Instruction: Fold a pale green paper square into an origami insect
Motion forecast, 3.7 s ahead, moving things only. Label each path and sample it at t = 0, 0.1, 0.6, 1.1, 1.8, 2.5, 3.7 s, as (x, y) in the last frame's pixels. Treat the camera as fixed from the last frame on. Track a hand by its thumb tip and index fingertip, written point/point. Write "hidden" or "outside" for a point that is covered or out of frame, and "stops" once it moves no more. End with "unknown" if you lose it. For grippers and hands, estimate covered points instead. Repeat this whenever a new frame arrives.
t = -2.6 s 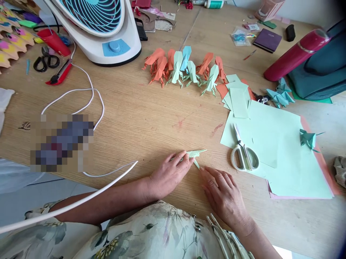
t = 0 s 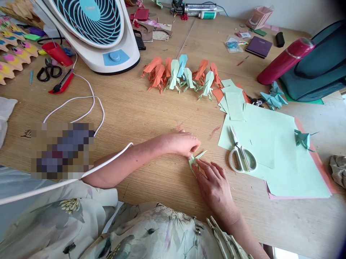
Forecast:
left hand: (190, 157)/(191, 154) (190, 156)/(190, 155) (189, 157)/(189, 156) (190, 158)/(190, 159) (192, 159)/(190, 160) (192, 161)/(192, 162) (184, 170)/(191, 165)

